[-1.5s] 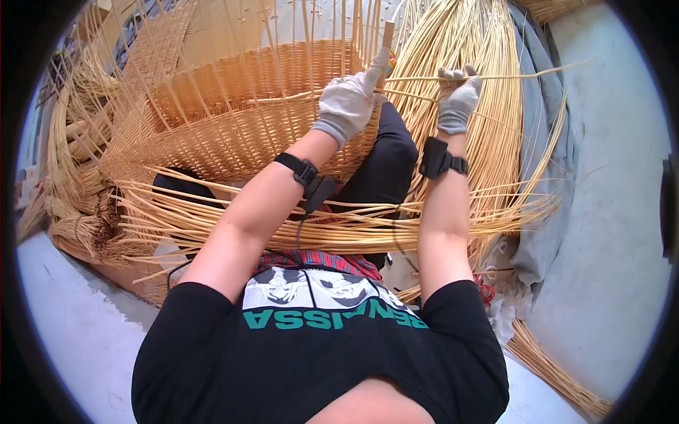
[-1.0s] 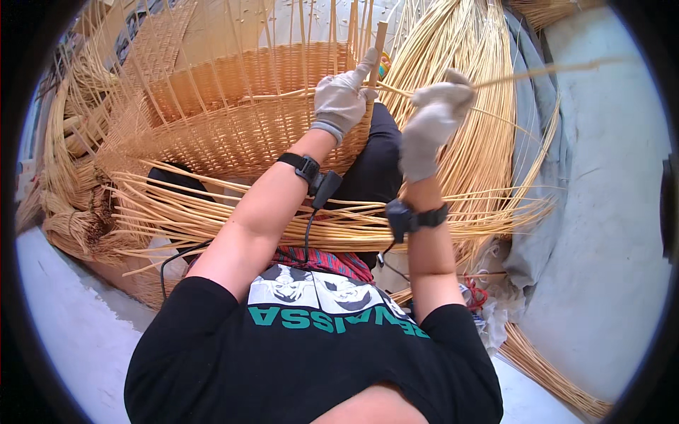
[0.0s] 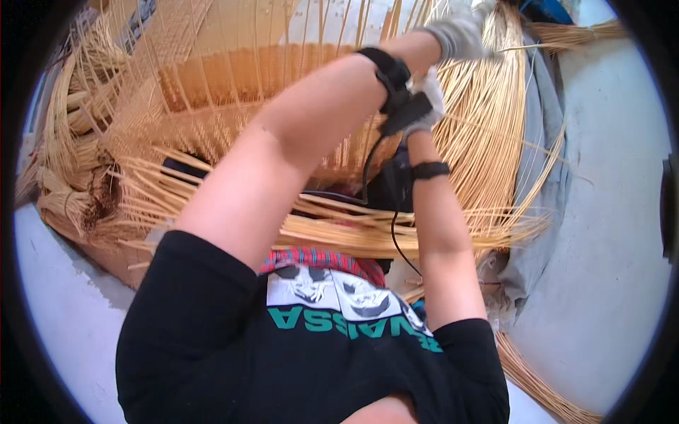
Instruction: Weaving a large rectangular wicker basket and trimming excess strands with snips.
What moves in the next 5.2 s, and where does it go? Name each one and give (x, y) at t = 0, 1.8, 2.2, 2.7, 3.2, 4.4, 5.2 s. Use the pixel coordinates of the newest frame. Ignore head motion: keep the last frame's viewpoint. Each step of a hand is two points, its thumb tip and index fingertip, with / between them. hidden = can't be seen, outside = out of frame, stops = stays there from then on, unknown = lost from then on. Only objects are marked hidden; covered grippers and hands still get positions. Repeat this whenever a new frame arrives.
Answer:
large rectangular wicker basket: (260, 111) (229, 122) (229, 122) (229, 122) (235, 113) (256, 114) (255, 112)
long wicker strand: (499, 50) hidden (365, 49) (440, 74) (415, 106) (461, 104) (469, 91)
left hand: (496, 34)/outside (320, 155)/(354, 134) (318, 94)/(353, 128) (62, 202)/(56, 203) (253, 118)/(266, 88) (343, 85)/(334, 94) (389, 94)/(388, 100)

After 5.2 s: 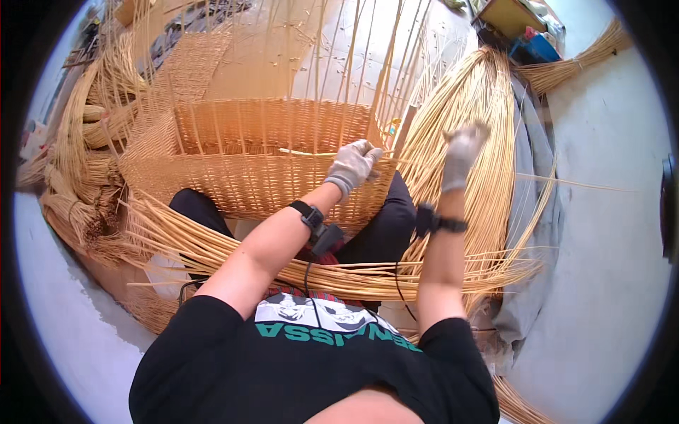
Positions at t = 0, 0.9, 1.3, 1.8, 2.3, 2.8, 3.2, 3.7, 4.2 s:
long wicker strand: (451, 143) (316, 157) (330, 133) (419, 110) (442, 60) (270, 210) (89, 228) hidden hidden
long wicker strand: hidden hidden hidden hidden hidden hidden hidden (266, 204) (282, 146)
left hand: (379, 150)/(378, 156) (385, 158)/(381, 131) (332, 105)/(338, 113) (405, 89)/(403, 59) (331, 169)/(351, 149) (218, 113)/(252, 120) (69, 221)/(83, 208) (155, 322)/(150, 326) (206, 177)/(209, 170)
right hand: (468, 117)/(473, 109) (344, 158)/(342, 134) (374, 149)/(396, 138) (402, 129)/(406, 131) (501, 44)/(489, 35) (324, 209)/(310, 197) (234, 252)/(220, 230) (296, 227)/(297, 222) (375, 193)/(380, 178)

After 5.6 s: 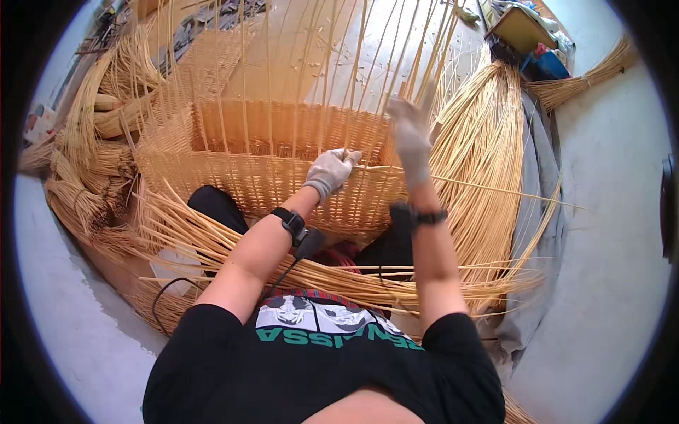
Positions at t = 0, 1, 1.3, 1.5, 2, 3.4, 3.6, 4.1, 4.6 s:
long wicker strand: (398, 122) (437, 102) (492, 173) (495, 161) (377, 147) hidden hidden hidden hidden
long wicker strand: hidden hidden hidden hidden hidden (342, 197) (400, 175) (396, 185) (355, 130)
left hand: (359, 158)/(351, 168) (397, 161)/(395, 166) (403, 161)/(397, 142) (412, 178)/(419, 145) (382, 146)/(384, 135) (280, 198)/(283, 192) (254, 172)/(257, 168) (286, 169)/(282, 144) (335, 157)/(329, 166)
right hand: (402, 112)/(415, 91) (440, 92)/(447, 76) (477, 171)/(483, 165) (482, 161)/(486, 151) (432, 146)/(440, 133) (408, 205)/(396, 196) (497, 182)/(489, 172) (379, 178)/(381, 176) (352, 138)/(362, 112)

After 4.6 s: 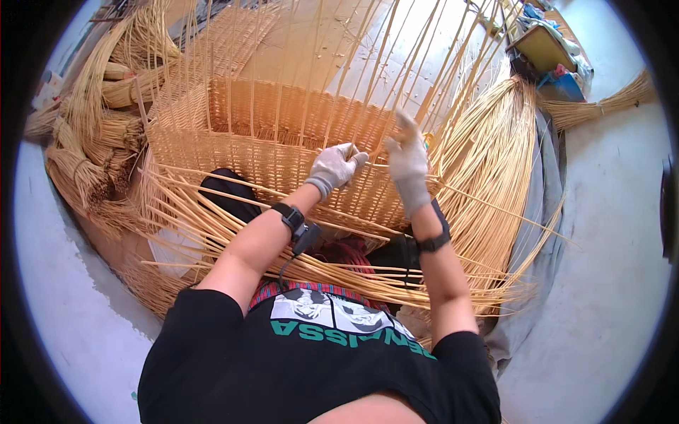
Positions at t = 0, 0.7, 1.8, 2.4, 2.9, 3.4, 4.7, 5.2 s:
long wicker strand: (398, 132) (443, 185) (498, 189) (474, 189) stops
long wicker strand: hidden hidden hidden (365, 195) (400, 192) (438, 205) (411, 180) (479, 186)
left hand: (366, 153)/(358, 162) (371, 144)/(359, 140) (422, 150)/(405, 121) (283, 152)/(290, 149) (302, 150)/(295, 130) (302, 154)/(303, 126) (351, 150)/(345, 152) (377, 145)/(373, 141)
right hand: (387, 138)/(401, 114) (432, 172)/(431, 169) (473, 182)/(471, 178) (402, 209)/(407, 201) (442, 179)/(447, 176) (489, 202)/(489, 199) (427, 175)/(431, 168) (439, 173)/(452, 172)

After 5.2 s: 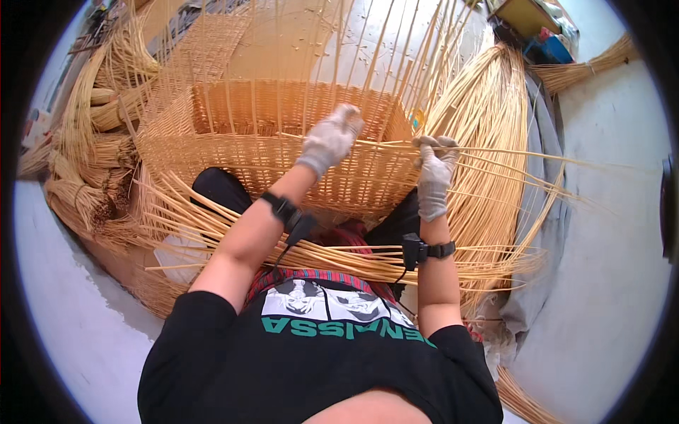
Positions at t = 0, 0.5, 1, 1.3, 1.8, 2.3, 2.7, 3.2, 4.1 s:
large rectangular wicker basket: (276, 143) (278, 144) (292, 143) (284, 141) (284, 140) (284, 140) (284, 140) (276, 140) (276, 141)
long wicker strand: (462, 148) (449, 155) (503, 164) (456, 85) (468, 139) (468, 139) (468, 139) (468, 139) hidden
long wicker strand: hidden hidden hidden hidden (359, 187) (411, 150) (416, 161) (380, 126) (419, 131)
left hand: (356, 124)/(353, 122) (372, 134)/(363, 141) (394, 113)/(386, 104) (406, 141)/(400, 146) (308, 185)/(309, 177) (303, 158)/(299, 153) (277, 150)/(272, 128) (318, 134)/(315, 139) (323, 129)/(308, 135)
right hand: (425, 145)/(438, 141) (444, 135)/(450, 129) (472, 154)/(485, 155) (448, 94)/(457, 87) (339, 216)/(335, 210) (390, 147)/(389, 141) (418, 153)/(416, 149) (388, 119)/(392, 115) (398, 137)/(393, 134)

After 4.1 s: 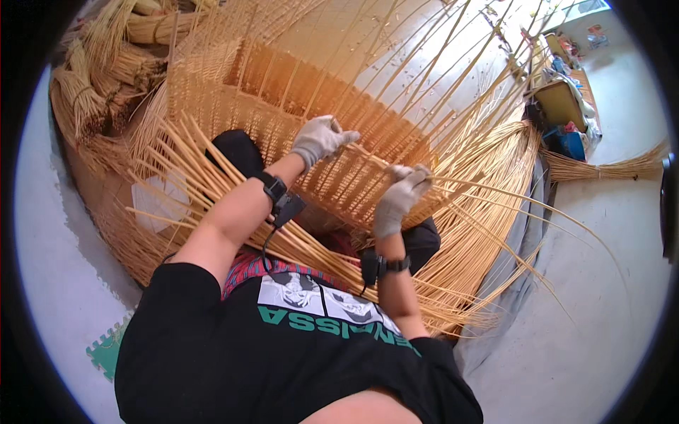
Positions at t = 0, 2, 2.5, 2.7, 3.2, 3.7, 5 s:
long wicker strand: (446, 179) (465, 218) (478, 222) (478, 222) (478, 222) hidden hidden
long wicker strand: hidden hidden hidden hidden (327, 218) (407, 177) (369, 40)
left hand: (353, 137)/(336, 137) (414, 172)/(404, 171) unknown
right hand: (419, 174)/(415, 169) (451, 214)/(455, 209) (413, 175)/(437, 167) (316, 241)/(316, 227) (334, 231)/(334, 225) (392, 174)/(401, 160) (369, 37)/(381, 12)

